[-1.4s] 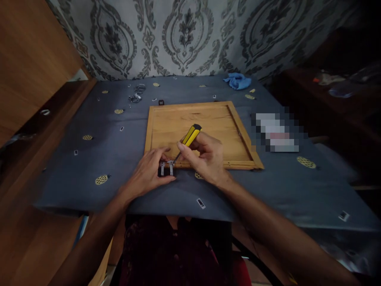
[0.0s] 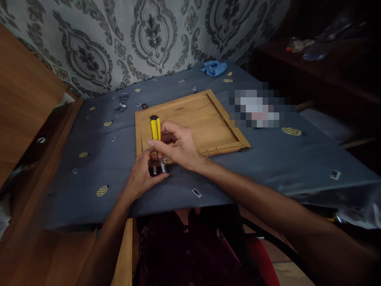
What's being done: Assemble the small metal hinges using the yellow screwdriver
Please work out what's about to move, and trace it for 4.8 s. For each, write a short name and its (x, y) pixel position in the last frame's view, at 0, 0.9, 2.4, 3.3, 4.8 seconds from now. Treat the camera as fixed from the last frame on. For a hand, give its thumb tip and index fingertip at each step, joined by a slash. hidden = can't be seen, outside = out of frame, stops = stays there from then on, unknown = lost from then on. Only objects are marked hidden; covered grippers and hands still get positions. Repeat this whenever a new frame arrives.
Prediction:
right hand: (143, 143)/(158, 142) (151, 148)/(163, 146) stops

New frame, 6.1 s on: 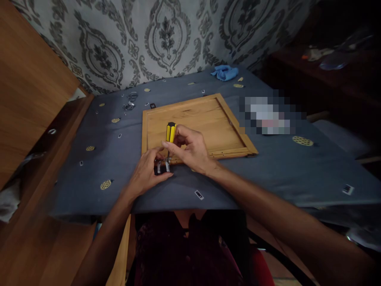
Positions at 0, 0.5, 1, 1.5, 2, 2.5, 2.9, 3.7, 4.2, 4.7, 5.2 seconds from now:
yellow and black screwdriver: (170, 139) (167, 141) (169, 141) (171, 139) (169, 142) (168, 143) (178, 131) (168, 141) (171, 141) (173, 136) (169, 140)
left hand: (171, 172)/(164, 148) (172, 171)/(165, 154) (172, 171)/(165, 154) (172, 172)/(165, 148) (173, 171)/(165, 153) (172, 171)/(164, 158) (171, 172)/(165, 149) (171, 171)/(165, 155) (171, 171)/(165, 153) stops
right hand: (159, 142)/(173, 145) (158, 147)/(165, 148) (159, 147)/(171, 146) (160, 143)/(173, 146) (158, 147)/(171, 149) (158, 149)/(171, 148) (164, 135)/(179, 139) (158, 146)/(168, 148) (159, 144)/(175, 144) (161, 140)/(176, 143) (158, 144)/(174, 147)

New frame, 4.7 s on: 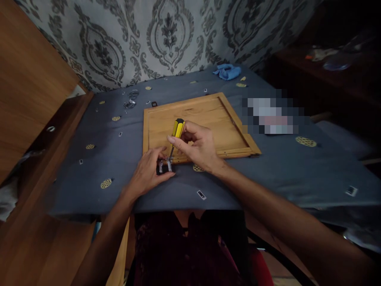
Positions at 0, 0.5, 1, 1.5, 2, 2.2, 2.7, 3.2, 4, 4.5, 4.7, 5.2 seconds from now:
yellow and black screwdriver: (176, 135) (172, 139) (171, 139) (173, 139) (171, 140) (172, 142) (184, 131) (176, 137) (174, 142) (177, 135) (176, 136) (173, 142)
left hand: (173, 171)/(168, 148) (174, 171)/(168, 150) (174, 171)/(166, 157) (173, 170)/(166, 158) (173, 170)/(166, 158) (173, 170)/(166, 158) (174, 171)/(167, 149) (173, 170)/(166, 158) (173, 170)/(165, 159) (173, 171)/(168, 150) (173, 171)/(167, 150) (174, 170)/(166, 159)
right hand: (164, 139)/(179, 142) (162, 143)/(177, 146) (164, 147)/(163, 140) (162, 149)/(174, 142) (163, 149)/(170, 146) (161, 153)/(174, 146) (167, 136)/(184, 136) (163, 142)/(179, 141) (163, 150)/(178, 147) (165, 139)/(178, 143) (165, 140)/(179, 144) (163, 147)/(172, 149)

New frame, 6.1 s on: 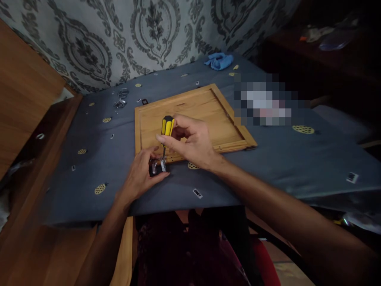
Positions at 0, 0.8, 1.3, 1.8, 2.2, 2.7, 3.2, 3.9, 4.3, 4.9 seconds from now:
yellow and black screwdriver: (166, 133) (161, 141) (161, 142) (175, 123) (163, 138) (160, 139) (160, 143) (163, 138) (161, 142) (161, 141)
left hand: (168, 171)/(159, 149) (168, 170)/(159, 158) (168, 170)/(159, 159) (167, 170)/(159, 149) (168, 170)/(160, 153) (168, 170)/(159, 157) (168, 170)/(159, 157) (168, 170)/(160, 152) (168, 170)/(159, 158) (169, 170)/(159, 159)
right hand: (151, 139)/(171, 140) (150, 145)/(166, 148) (148, 147)/(168, 147) (157, 126)/(180, 132) (150, 140)/(167, 144) (151, 145)/(161, 148) (149, 147)/(170, 148) (152, 141)/(169, 145) (152, 147)/(168, 149) (148, 148)/(159, 151)

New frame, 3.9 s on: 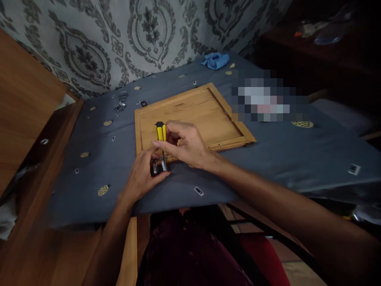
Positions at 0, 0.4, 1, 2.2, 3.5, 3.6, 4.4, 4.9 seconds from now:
right hand: (151, 141)/(168, 144) (151, 146)/(167, 148) (148, 147)/(159, 150) (149, 142)/(169, 145) (149, 145)/(162, 152) (151, 141)/(164, 148) (152, 138)/(167, 145) (150, 144)/(159, 146)

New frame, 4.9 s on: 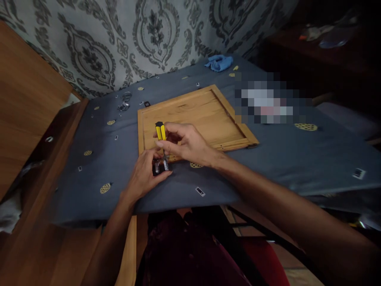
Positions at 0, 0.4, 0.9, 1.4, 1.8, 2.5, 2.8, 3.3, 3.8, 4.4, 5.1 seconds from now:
yellow and black screwdriver: (162, 137) (164, 139) (167, 138) (163, 137) (161, 139) (171, 127) (166, 135) (164, 138) (159, 142) (167, 128) (161, 138)
right hand: (153, 143)/(162, 146) (153, 150)/(166, 147) (156, 143)/(153, 141) (157, 143)/(150, 140) (155, 147)/(158, 149) (154, 134)/(176, 134) (153, 140)/(171, 141) (152, 141)/(171, 145) (154, 149)/(162, 150) (158, 133)/(172, 137) (155, 141)/(167, 145)

